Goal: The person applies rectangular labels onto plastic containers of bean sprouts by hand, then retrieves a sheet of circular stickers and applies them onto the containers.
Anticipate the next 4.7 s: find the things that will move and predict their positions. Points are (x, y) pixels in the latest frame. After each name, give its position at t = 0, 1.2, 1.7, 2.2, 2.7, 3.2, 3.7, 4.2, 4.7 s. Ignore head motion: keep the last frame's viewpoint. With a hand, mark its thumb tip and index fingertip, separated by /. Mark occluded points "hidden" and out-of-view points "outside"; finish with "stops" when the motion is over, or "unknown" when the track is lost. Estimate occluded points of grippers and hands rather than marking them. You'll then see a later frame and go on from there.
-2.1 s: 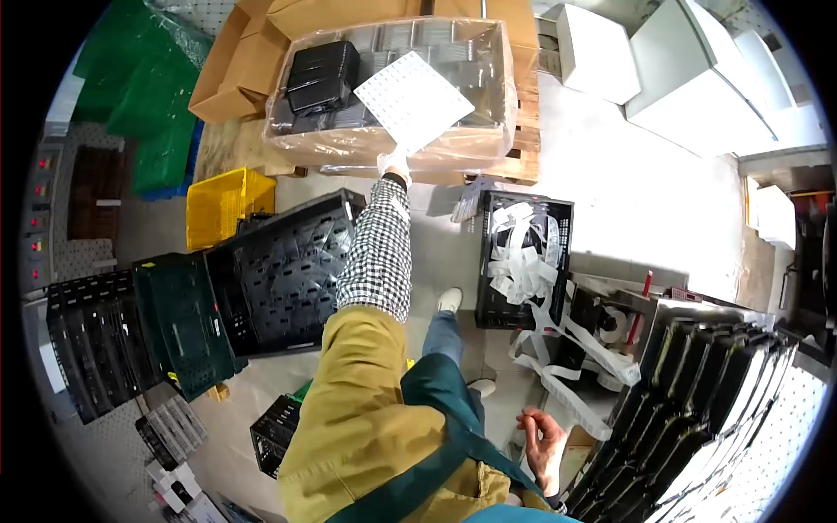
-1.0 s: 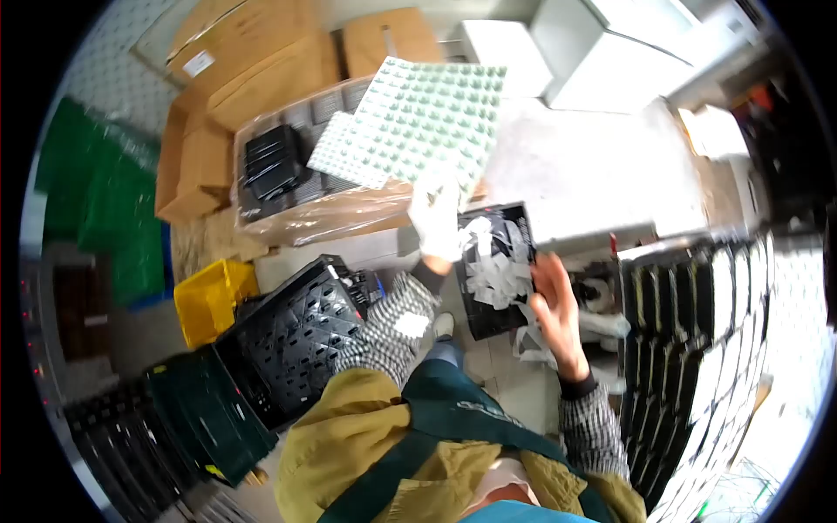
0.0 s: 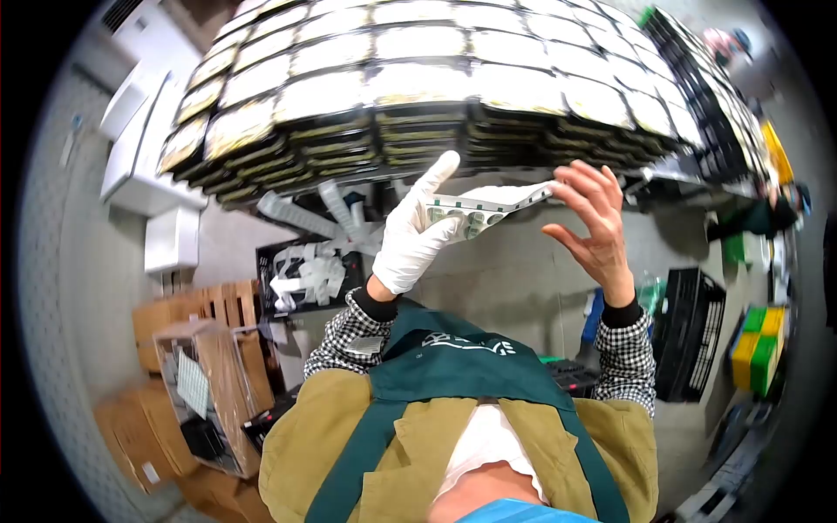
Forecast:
sheet of round green stickers: (481, 212) (692, 163) (689, 144) (681, 119) (674, 95) (659, 87) (664, 89) (660, 87) (654, 85)
left hand: (461, 219)/(446, 160) (684, 152)/(684, 152) (675, 138)/(660, 109) (664, 121)/(667, 114) (651, 91)/(657, 83) (635, 74)/(633, 68) (642, 72)/(641, 75) stops
right hand: (551, 223)/(559, 187) (696, 153)/(695, 144) (679, 122)/(685, 108) (660, 92)/(665, 82) (641, 66)/(645, 67) (662, 78)/(659, 79) (659, 76)/(658, 70) (625, 43)/(627, 31) (607, 21)/(609, 15)

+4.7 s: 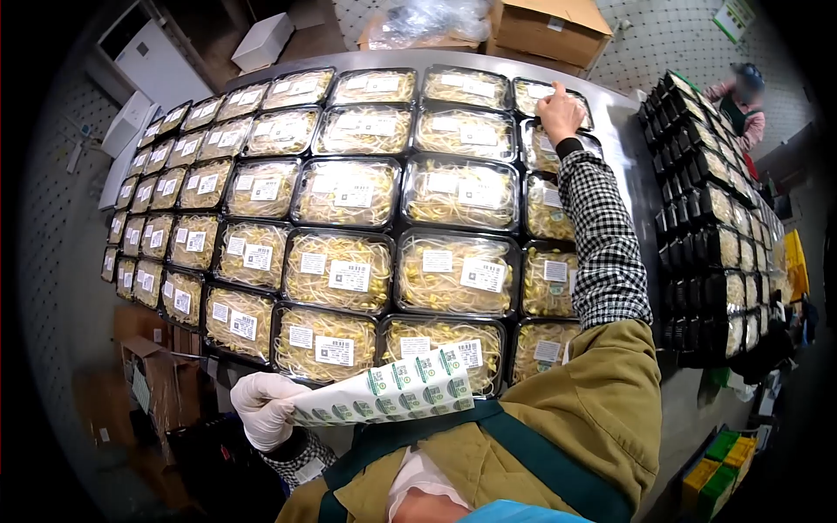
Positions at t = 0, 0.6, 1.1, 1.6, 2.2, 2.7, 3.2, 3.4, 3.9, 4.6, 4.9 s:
sheet of round green stickers: (386, 392) (373, 404) (289, 410) (235, 435) (243, 445) (262, 410) (283, 402) (285, 404) (285, 406) (281, 416) (269, 427)
left hand: (286, 400)/(291, 395) (282, 421)/(286, 416) (234, 410)/(228, 403) (218, 428)/(214, 419) (223, 430)/(221, 423) (234, 412)/(234, 404) (252, 408)/(251, 398) (252, 410)/(250, 401) (257, 413)/(256, 403) (273, 405)/(270, 395) (252, 422)/(248, 413)
right hand: (544, 98)/(553, 84) (457, 85)/(463, 87) (307, 350)/(315, 348) (231, 419)/(234, 411) (221, 434)/(211, 431) (453, 127)/(478, 99) (471, 137)/(497, 111) (451, 126)/(472, 97) (459, 173)/(481, 154) (272, 404)/(271, 396) (297, 418)/(274, 392)

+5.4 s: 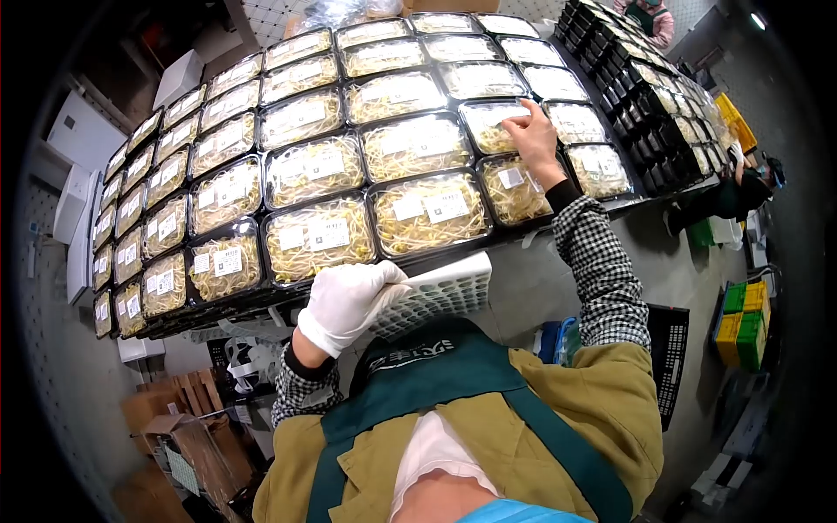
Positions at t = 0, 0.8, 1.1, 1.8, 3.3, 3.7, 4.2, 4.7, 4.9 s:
sheet of round green stickers: (438, 292) (428, 284) (419, 295) (381, 345) (323, 296) (293, 296) (255, 332) (282, 301) (278, 292)
left hand: (406, 291)/(399, 282) (398, 286)/(394, 278) (389, 296)/(390, 287) (358, 340)/(350, 330) (301, 305)/(289, 299) (276, 309)/(260, 278) (223, 316)/(225, 313) (223, 288)/(227, 294) (222, 297)/(224, 302)
right hand: (507, 123)/(522, 102) (525, 188)/(533, 176) (441, 273)/(441, 256) (407, 324)/(396, 320) (375, 100)/(387, 94) (299, 279)/(294, 264) (262, 290)/(233, 280) (270, 193)/(257, 188) (362, 54)/(366, 43)

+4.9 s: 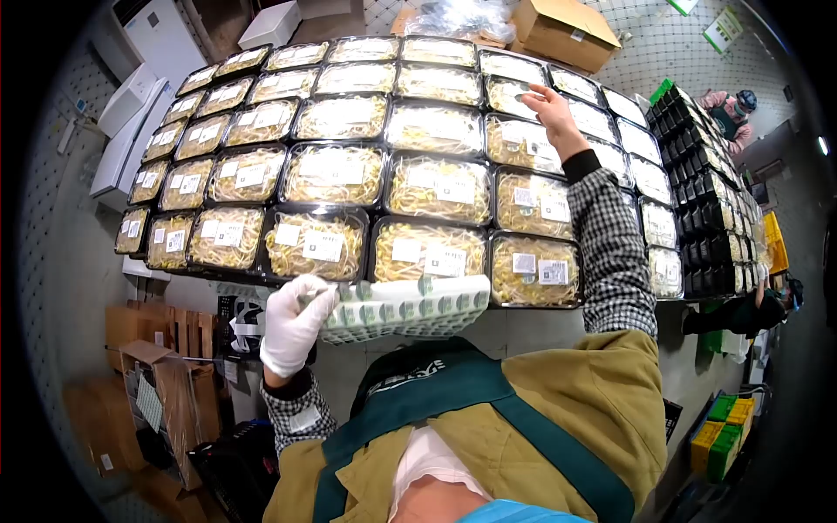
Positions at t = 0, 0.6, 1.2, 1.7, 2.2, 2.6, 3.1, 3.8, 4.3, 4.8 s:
sheet of round green stickers: (403, 310) (405, 288) (373, 279) (273, 349) (303, 374) (296, 352) (293, 343) (288, 310) (280, 293) (287, 329)
left hand: (332, 293)/(331, 298) (330, 287)/(327, 287) (312, 270)/(312, 257) (256, 317)/(260, 320) (277, 329)/(278, 339) (264, 319)/(270, 317) (266, 307)/(273, 306) (262, 283)/(275, 272) (259, 266)/(265, 253) (262, 327)/(265, 299)
right hand: (520, 96)/(523, 85) (513, 66)/(516, 69) (420, 149)/(407, 141) (293, 316)/(262, 285) (402, 279)/(424, 249) (414, 267)/(424, 235) (430, 243)/(452, 213) (428, 130)/(437, 130) (278, 227)/(279, 215) (428, 78)/(440, 74)

